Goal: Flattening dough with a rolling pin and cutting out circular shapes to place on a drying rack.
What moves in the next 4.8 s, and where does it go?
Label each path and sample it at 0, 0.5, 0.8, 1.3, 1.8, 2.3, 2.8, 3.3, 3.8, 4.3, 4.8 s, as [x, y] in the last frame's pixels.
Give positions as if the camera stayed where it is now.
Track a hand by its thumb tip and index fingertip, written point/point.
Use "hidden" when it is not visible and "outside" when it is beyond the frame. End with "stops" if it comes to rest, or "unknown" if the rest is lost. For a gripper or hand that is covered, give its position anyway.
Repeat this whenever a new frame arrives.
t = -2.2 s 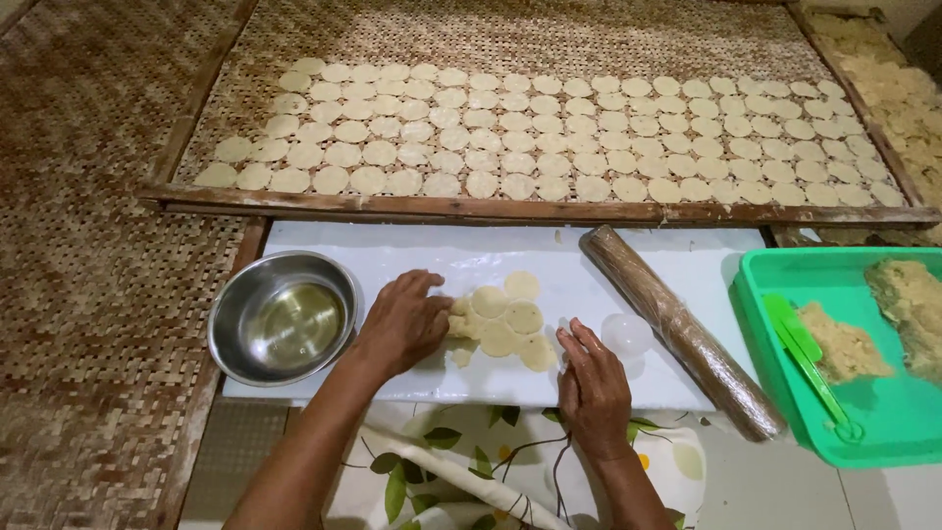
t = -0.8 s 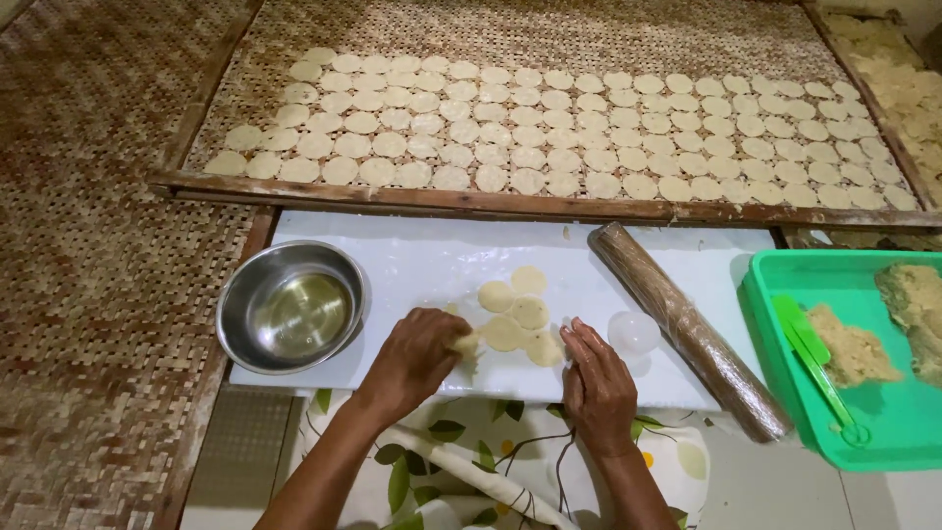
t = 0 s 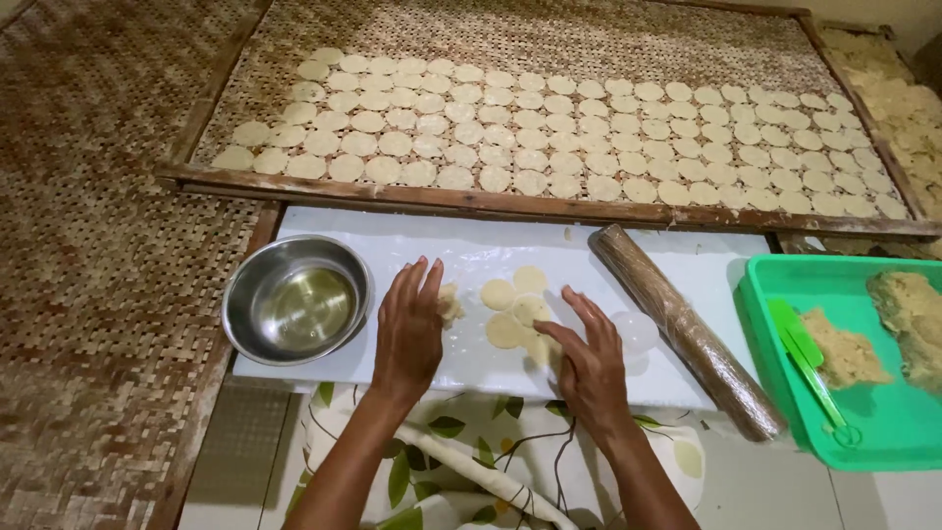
left hand: [430, 314]/[437, 264] [424, 322]/[437, 276] [422, 324]/[432, 275] [421, 319]/[429, 273] [419, 322]/[426, 274] [420, 324]/[426, 274] [421, 322]/[425, 273] [413, 322]/[417, 273] [421, 326]/[439, 298] [424, 320]/[431, 298] [433, 314]/[423, 306]
right hand: [577, 351]/[544, 323] [537, 331]/[514, 318] [574, 323]/[546, 300] [563, 342]/[540, 339] [560, 350]/[537, 332] [589, 344]/[556, 325] [553, 363]/[529, 345] [554, 320]/[535, 303] [479, 320]/[446, 303] [525, 293]/[500, 279] [582, 270]/[586, 266]

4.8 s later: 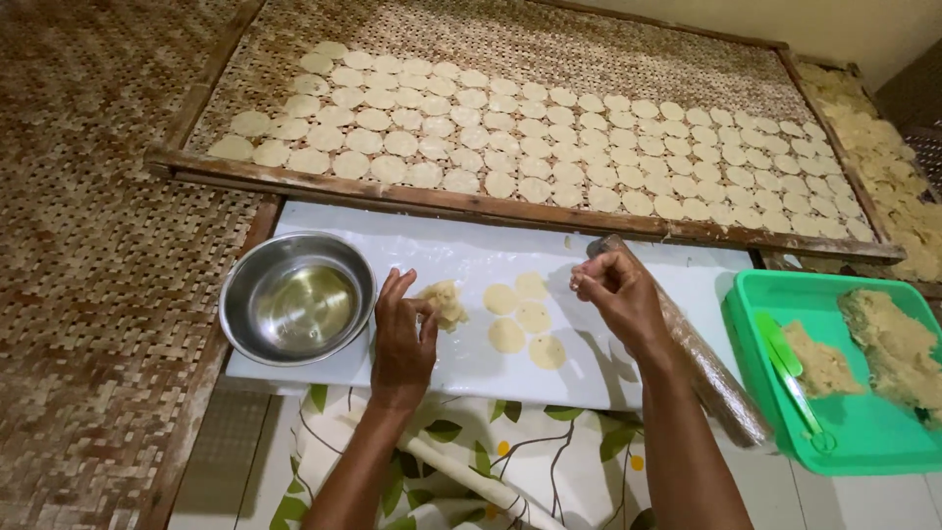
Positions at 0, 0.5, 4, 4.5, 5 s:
round dough disc: [546, 352] [546, 352] [246, 100] [241, 95] [268, 105]
right hand: [581, 279]/[585, 275] [561, 318]/[558, 304] [272, 93]/[262, 86] [269, 97]/[253, 84] [337, 87]/[304, 69]

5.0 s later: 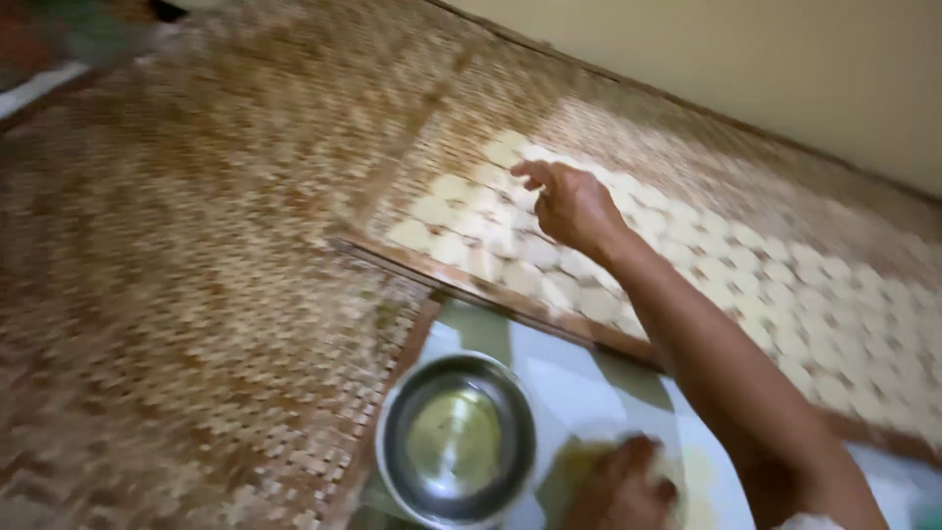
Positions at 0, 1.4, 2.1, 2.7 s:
left hand: [656, 504]/[656, 487] [629, 475]/[669, 460] stops
right hand: [549, 202]/[519, 175] [683, 499]/[696, 476] [683, 503]/[694, 476] [719, 500]/[712, 465]

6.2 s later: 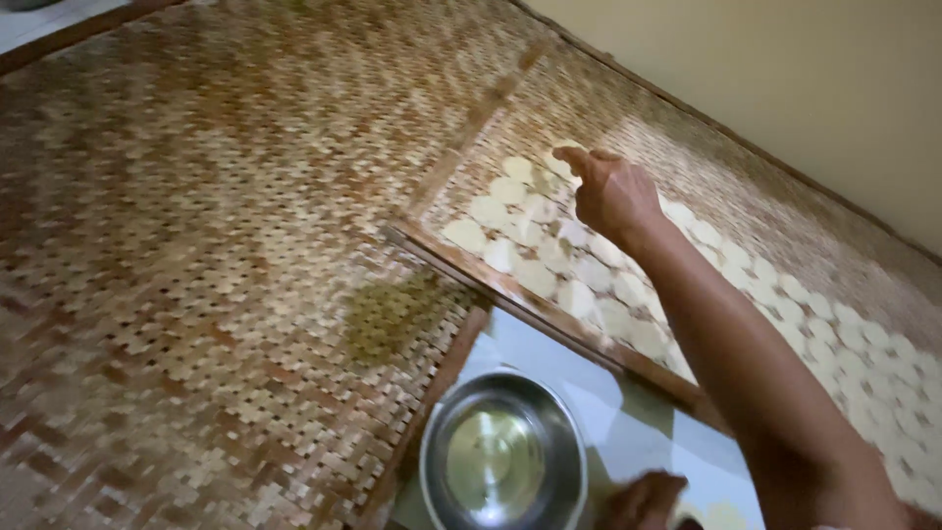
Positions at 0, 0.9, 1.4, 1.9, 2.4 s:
left hand: [682, 518]/[676, 485] outside/[718, 525] outside stops
right hand: [588, 187]/[560, 153] outside/[707, 515] outside outside outside

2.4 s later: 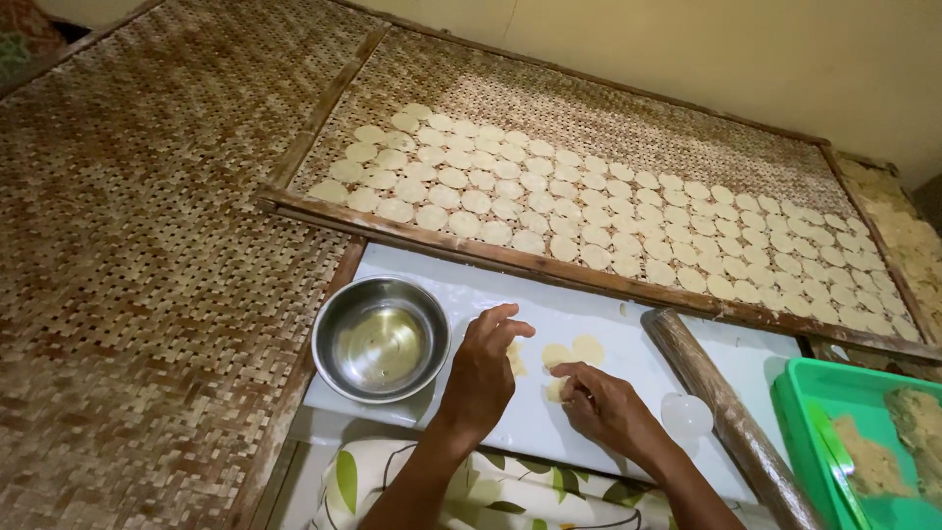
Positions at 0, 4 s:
round dough disc: [556, 390] [367, 93]
left hand: [497, 353]/[524, 329] [532, 387]/[525, 381]
right hand: [575, 396]/[559, 374] [500, 143]/[477, 128]

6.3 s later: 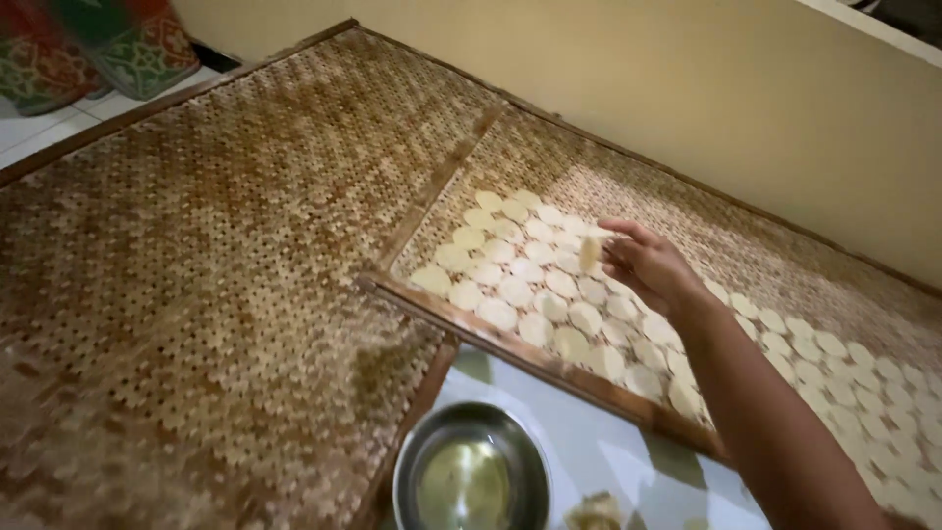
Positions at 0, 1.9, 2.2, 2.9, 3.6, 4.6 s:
lump of dough scraps: [595, 514] [595, 514] [595, 514] [595, 514] outside hidden
round dough disc: [590, 253] [504, 182] [506, 183] [513, 200] stops
round dough disc: [696, 524] [696, 524] [696, 524] [696, 524] outside outside
right hand: [613, 242]/[599, 229] [538, 192]/[517, 171] [535, 195]/[514, 173] [668, 320]/[641, 295] outside outside/[690, 527]

